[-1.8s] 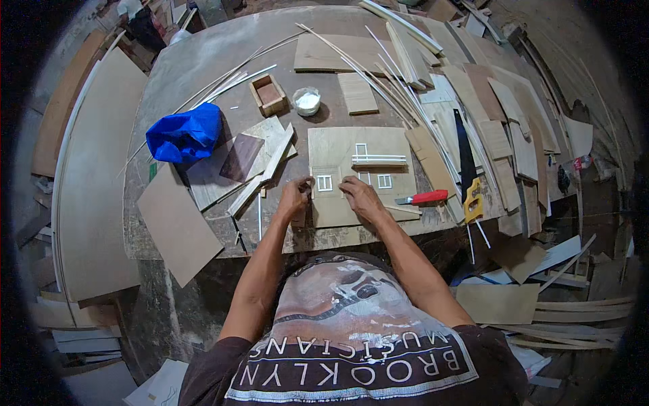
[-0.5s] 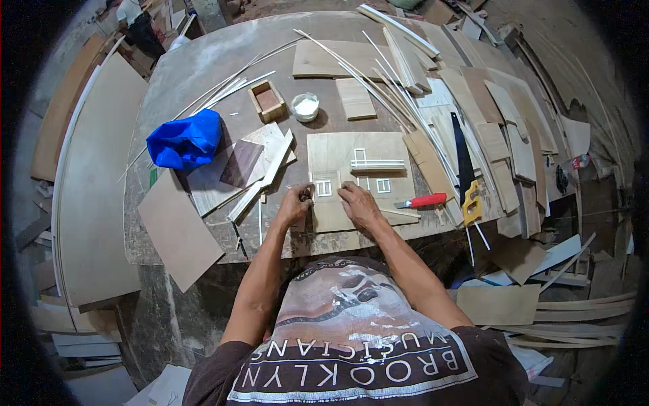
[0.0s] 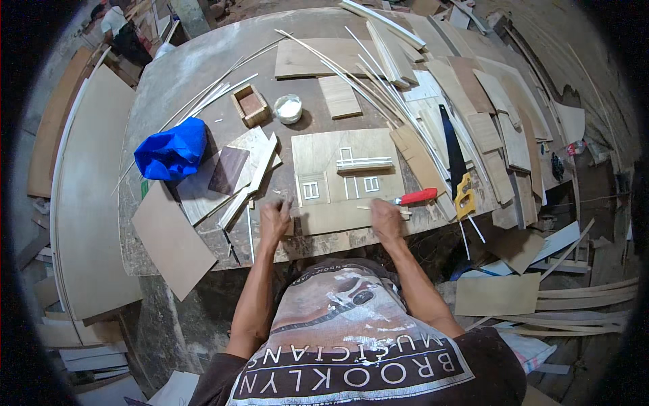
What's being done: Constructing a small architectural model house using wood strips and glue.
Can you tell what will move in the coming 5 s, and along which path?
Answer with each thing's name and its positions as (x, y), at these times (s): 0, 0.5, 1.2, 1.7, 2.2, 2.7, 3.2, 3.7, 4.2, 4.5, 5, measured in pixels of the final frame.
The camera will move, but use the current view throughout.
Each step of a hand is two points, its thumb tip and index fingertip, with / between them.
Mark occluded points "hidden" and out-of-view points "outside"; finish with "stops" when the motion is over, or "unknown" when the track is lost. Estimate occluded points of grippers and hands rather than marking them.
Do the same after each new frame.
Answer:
short wood strip: (298, 191) (298, 191) (295, 189) (297, 186) (295, 204) (311, 213) (311, 215) (311, 218) stops
short thin wood strip: (381, 210) (374, 211) (329, 185) (326, 182) (352, 214) (331, 214) (334, 216) (328, 214) (333, 212) stops
medium thin wood stick: hidden hidden hidden hidden hidden hidden (318, 217) (308, 212) (296, 192) (294, 182) (293, 196)
left hand: (290, 201)/(287, 208) (358, 222)/(355, 220) (294, 192)/(290, 192) (298, 191)/(295, 194) (300, 209)/(299, 214) (311, 219)/(307, 221) (321, 213)/(323, 215) (309, 211)/(305, 209) (299, 191)/(300, 187) (294, 182)/(297, 178) (300, 199)/(304, 195)
right hand: (370, 208)/(370, 204) (381, 217)/(381, 212) (329, 191)/(335, 189) (335, 191)/(340, 191) (350, 216)/(355, 217) (343, 214)/(341, 209) (339, 218)/(337, 215) (341, 219)/(336, 213) (339, 216)/(338, 210) (360, 218)/(359, 213) (387, 202)/(383, 191)

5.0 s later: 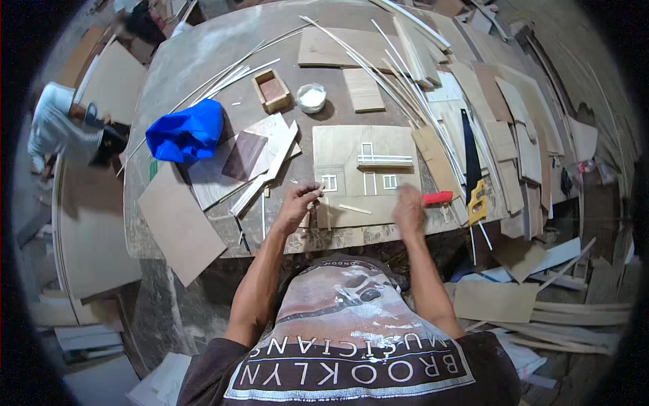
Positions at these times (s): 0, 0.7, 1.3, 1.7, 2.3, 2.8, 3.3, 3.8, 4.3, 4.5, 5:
red utility knife: (434, 198) (408, 201) (327, 257) (325, 255) (322, 252) (326, 274) (415, 218) (426, 200) stops
short thin wood strip: (355, 209) (355, 209) (355, 209) (355, 209) (355, 209) (355, 209) (355, 209) (355, 209) (407, 197) (406, 187) (405, 183)
medium thin wood stick: (309, 188) (275, 258) (279, 247) (280, 246) (278, 245) (280, 249) (273, 221) (272, 217) (283, 206) stops
left hand: (317, 191)/(321, 188) (298, 247)/(300, 235) (305, 251)/(315, 237) (306, 251)/(316, 237) (307, 251)/(317, 237) (308, 243)/(313, 233) (303, 216)/(305, 205) (290, 194)/(292, 188) (346, 208)/(349, 198) (369, 219)/(375, 207) (381, 212)/(383, 204)
right hand: (402, 201)/(398, 189) (409, 210)/(408, 202) (324, 260)/(327, 257) (324, 257)/(329, 255) (320, 257)/(328, 249) (324, 275)/(329, 273) (408, 224)/(416, 215) (384, 211)/(383, 206) (404, 207)/(406, 204) (403, 195)/(406, 193) (402, 190)/(405, 188)

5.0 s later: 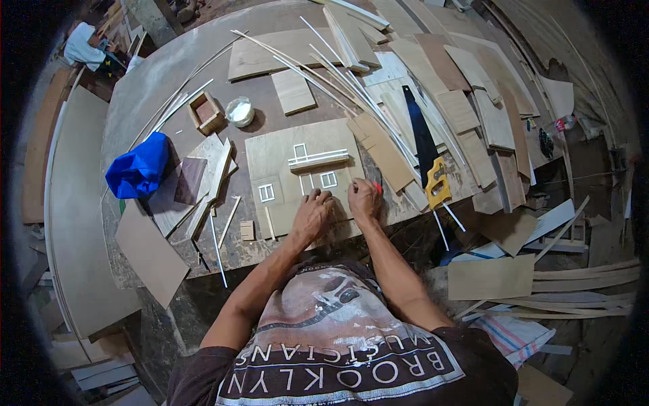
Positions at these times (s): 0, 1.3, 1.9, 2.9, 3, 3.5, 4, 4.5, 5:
red utility knife: (377, 188) hidden (382, 204) (361, 168) (357, 168) (357, 175) (354, 176) (355, 176) (365, 183)
left hand: (329, 212)/(331, 203) (334, 191)/(345, 179) (332, 188)/(350, 176) (355, 194)/(347, 180) (355, 193)/(347, 179) (353, 194)/(346, 182) (352, 199)/(347, 199) (352, 196)/(348, 195) (355, 203)/(350, 194)
right hand: (352, 185)/(355, 182) (362, 184)/(365, 181) (380, 206)/(382, 200) (362, 175)/(359, 169) (359, 176)/(353, 169) (361, 180)/(352, 173) (361, 182)/(346, 171) (361, 181)/(346, 172) (368, 186)/(366, 182)

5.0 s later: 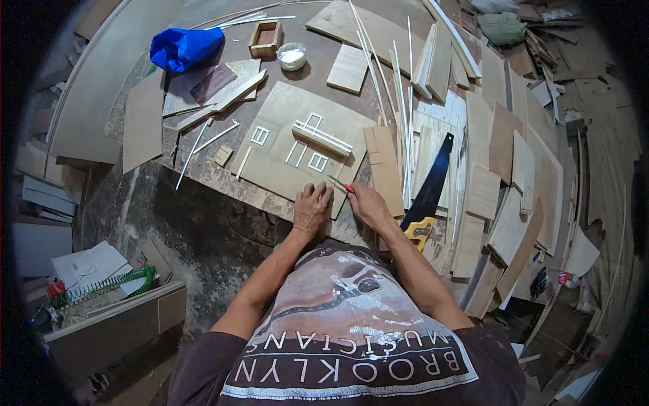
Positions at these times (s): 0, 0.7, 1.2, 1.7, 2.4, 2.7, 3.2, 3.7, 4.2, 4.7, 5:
red utility knife: (348, 189) (350, 195) (350, 198) (351, 199) (368, 209) stops
short thin wood strip: (337, 178) (336, 178) (337, 178) (335, 177) (338, 182) (341, 189) (323, 181) (329, 200) stops
long white stick: hidden hidden hidden hidden (410, 102) (410, 102) (410, 102) (410, 95) (414, 102) (421, 98) (426, 102)
left hand: (329, 201)/(330, 189) (325, 203)/(329, 188) (324, 204)/(330, 188) (328, 195)/(328, 191) (321, 195)/(318, 188) (320, 202)/(319, 192) (306, 202)/(305, 191) (201, 163)/(196, 161) (214, 158)/(211, 153) (250, 134)/(247, 128) (243, 141)/(241, 136)
right hand: (350, 194)/(352, 190) (357, 202)/(359, 200) (358, 204)/(359, 199) (356, 206)/(359, 202) (402, 173)/(404, 169) (417, 155)/(420, 153) (400, 156)/(401, 149) (398, 124)/(400, 123) (411, 123)/(418, 120) (404, 117)/(405, 114) (405, 119)/(406, 121)

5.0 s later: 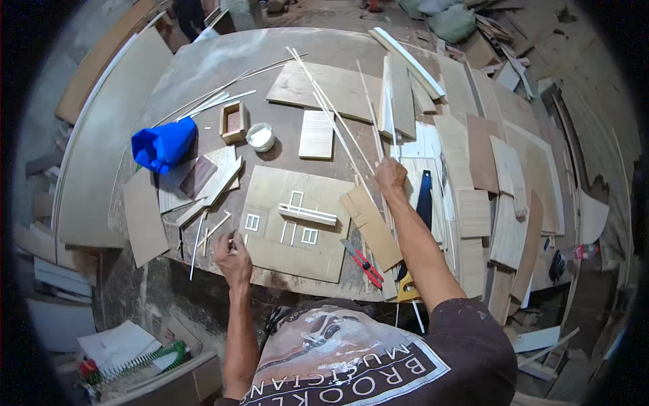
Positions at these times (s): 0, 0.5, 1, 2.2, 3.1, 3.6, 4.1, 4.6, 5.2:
red utility knife: (364, 265) (364, 265) (364, 265) (364, 265) (367, 314) (325, 310) (327, 307) (367, 316) (356, 308)
long flat wood strip: (378, 144) (378, 144) (370, 148) (292, 330) (300, 318) (293, 321) (303, 322) (302, 323) (288, 333)
left hand: (237, 235)/(234, 230) (228, 257)/(224, 253) (221, 269)/(218, 264) (284, 298)/(283, 299) (286, 290)/(287, 287) (287, 289)/(284, 285) (293, 285)/(287, 284) (288, 286)/(283, 284) (326, 299)/(323, 297)
right hand: (382, 165)/(383, 166) (389, 158)/(388, 158) (376, 167)/(382, 166) (373, 300)/(372, 297) (356, 317)/(363, 318) (331, 316)/(342, 311) (332, 315)/(345, 307) (363, 320)/(368, 319) (349, 296)/(352, 299)

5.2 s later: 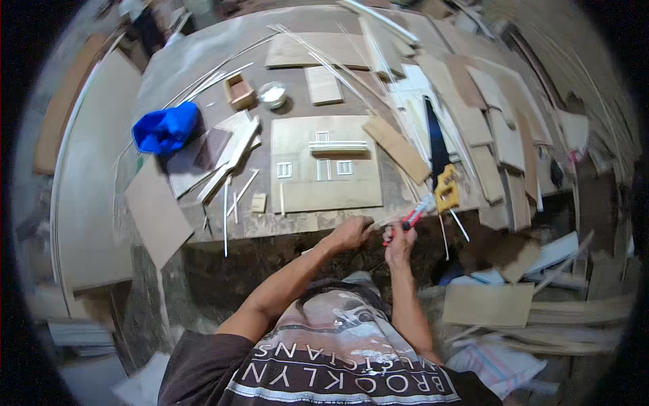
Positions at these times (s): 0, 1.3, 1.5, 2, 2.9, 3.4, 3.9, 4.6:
red utility knife: (408, 222) (393, 194) stops
long flat wood strip: (380, 221) (208, 169) (209, 176) (206, 186) (214, 177) (216, 174) (223, 143) (218, 141)
purple-brown sandpaper sheet: (210, 149) (210, 149) (211, 157) (228, 163) (223, 163) (214, 166) (211, 175) (206, 173)
left hand: (375, 226)/(369, 228) (197, 171)/(202, 167) (205, 177)/(208, 174) (208, 178)/(212, 175) (209, 174)/(216, 161) (205, 176)/(212, 161) (204, 182)/(209, 175) (201, 177)/(205, 166)
right hand: (395, 217)/(398, 220) (207, 190)/(213, 169) (206, 196)/(216, 180) (200, 198)/(209, 185) (209, 183)/(216, 179) (210, 170)/(215, 160) (219, 127)/(228, 116) (212, 138)/(219, 128)

